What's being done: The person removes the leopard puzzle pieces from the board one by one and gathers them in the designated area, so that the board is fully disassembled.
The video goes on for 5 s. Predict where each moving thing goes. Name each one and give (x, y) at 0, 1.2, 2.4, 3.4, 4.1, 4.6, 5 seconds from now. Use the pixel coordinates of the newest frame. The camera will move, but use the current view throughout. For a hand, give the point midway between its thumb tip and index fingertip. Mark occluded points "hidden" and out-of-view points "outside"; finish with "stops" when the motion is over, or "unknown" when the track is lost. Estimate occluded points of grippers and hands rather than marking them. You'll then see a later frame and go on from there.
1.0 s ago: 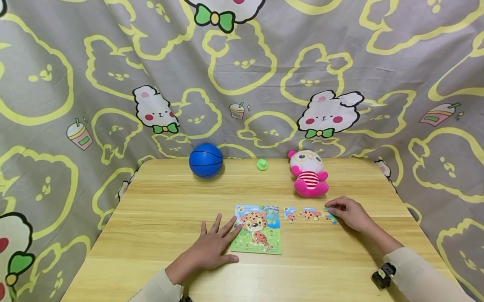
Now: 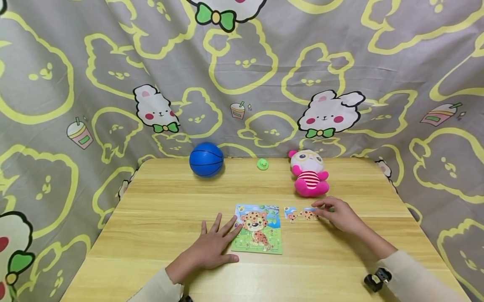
right hand: (315, 210) (269, 216) (246, 225) (247, 227) (247, 223) (247, 221) (248, 219)

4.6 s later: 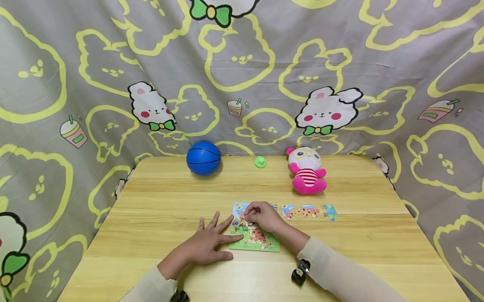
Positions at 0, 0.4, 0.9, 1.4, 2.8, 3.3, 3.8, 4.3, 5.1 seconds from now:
puzzle piece with flower and leopard cheek: (242, 222) (242, 221) (247, 220) (259, 220) (291, 228) stops
right hand: (245, 219) (245, 217) (250, 218) (263, 216) (294, 225) (294, 226) (294, 226) (295, 226) (287, 222)

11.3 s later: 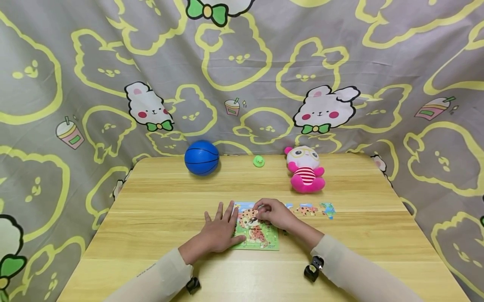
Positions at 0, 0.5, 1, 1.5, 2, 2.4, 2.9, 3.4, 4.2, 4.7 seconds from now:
puzzle piece with leopard nose: (254, 222) (256, 222) (266, 224) (284, 225) (301, 227) (312, 228) (313, 230) (313, 231) (312, 231) hidden
right hand: (254, 214) (257, 213) (266, 214) (283, 215) (301, 217) (310, 219) (312, 221) (312, 221) (307, 220) (290, 217)

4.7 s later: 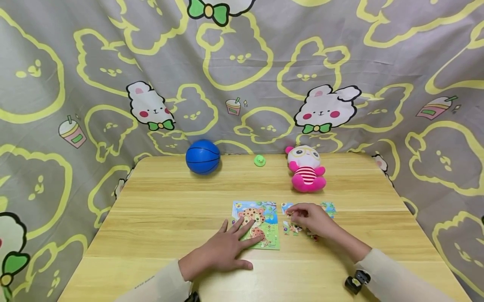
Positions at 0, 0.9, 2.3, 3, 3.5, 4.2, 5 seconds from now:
green grass puzzle piece: (270, 224) (270, 224) (269, 224) (269, 223) (269, 222) (271, 220) (285, 220)
right hand: (291, 217) (270, 223) (268, 222) (266, 221) (266, 222) (268, 219) (284, 217)

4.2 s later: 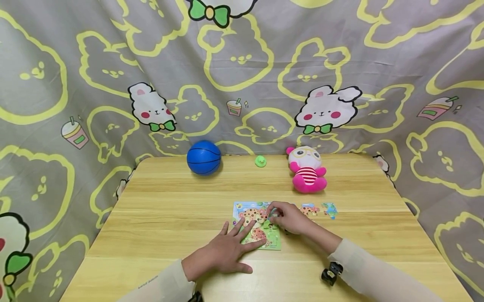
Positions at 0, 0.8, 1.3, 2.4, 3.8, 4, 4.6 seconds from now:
green grass puzzle piece: (271, 221) (286, 221) (303, 224) (332, 228) stops
right hand: (269, 219) (285, 218) (302, 220) (334, 225) stops

